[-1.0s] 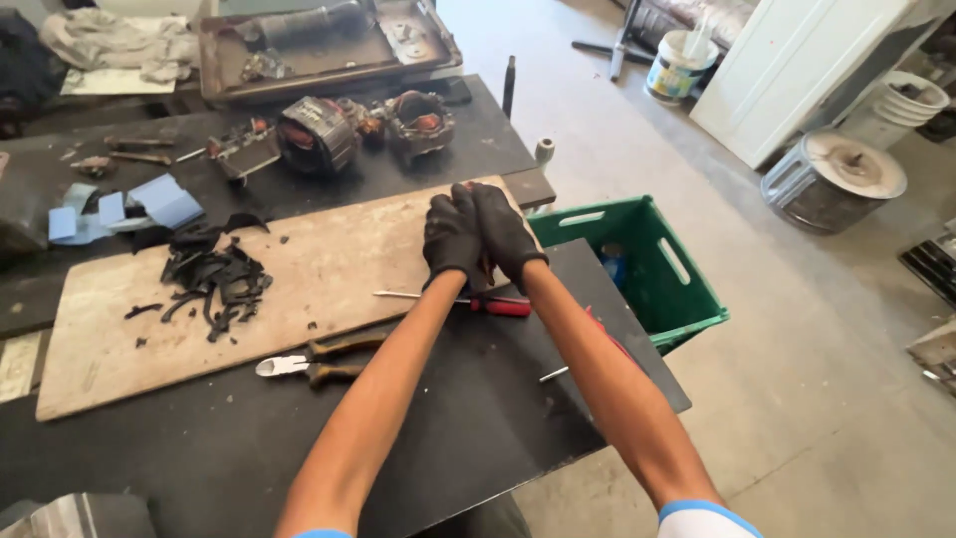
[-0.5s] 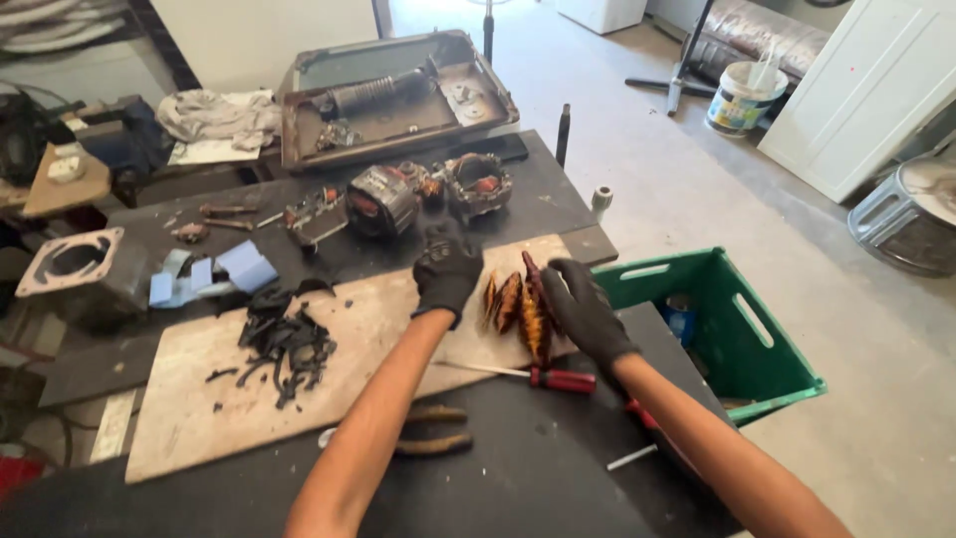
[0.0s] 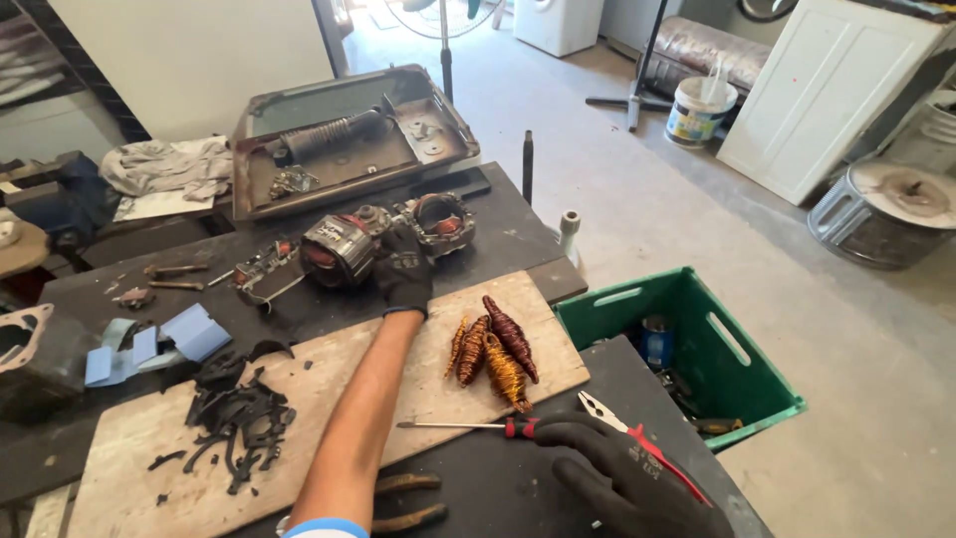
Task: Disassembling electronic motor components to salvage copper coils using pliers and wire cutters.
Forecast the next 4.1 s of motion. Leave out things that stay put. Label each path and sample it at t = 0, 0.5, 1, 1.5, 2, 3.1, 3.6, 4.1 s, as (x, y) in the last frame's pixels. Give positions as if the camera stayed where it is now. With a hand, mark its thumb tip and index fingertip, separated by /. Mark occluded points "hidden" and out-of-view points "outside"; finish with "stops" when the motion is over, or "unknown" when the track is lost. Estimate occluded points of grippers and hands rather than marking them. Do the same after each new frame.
bunch of copper wire coils: (494, 350) (494, 350) (494, 350) (494, 350) (494, 350) (603, 347) (708, 343) (719, 371)
small copper wire coil: (393, 242) (391, 251) (410, 268) (439, 302) (463, 342) hidden hidden hidden
left hand: (407, 244)/(402, 228) (409, 265)/(405, 240) (404, 273)/(405, 230) (445, 309)/(439, 287) (488, 332)/(449, 317) (604, 380)/(599, 301) (702, 355)/(697, 317) (613, 401)/(628, 373)
right hand: (558, 456)/(523, 438) (592, 463)/(560, 439) (631, 490)/(601, 469) (604, 465)/(578, 445) (535, 397)/(547, 363) (574, 282)/(560, 288) (700, 314)/(694, 326) (750, 364)/(741, 361)

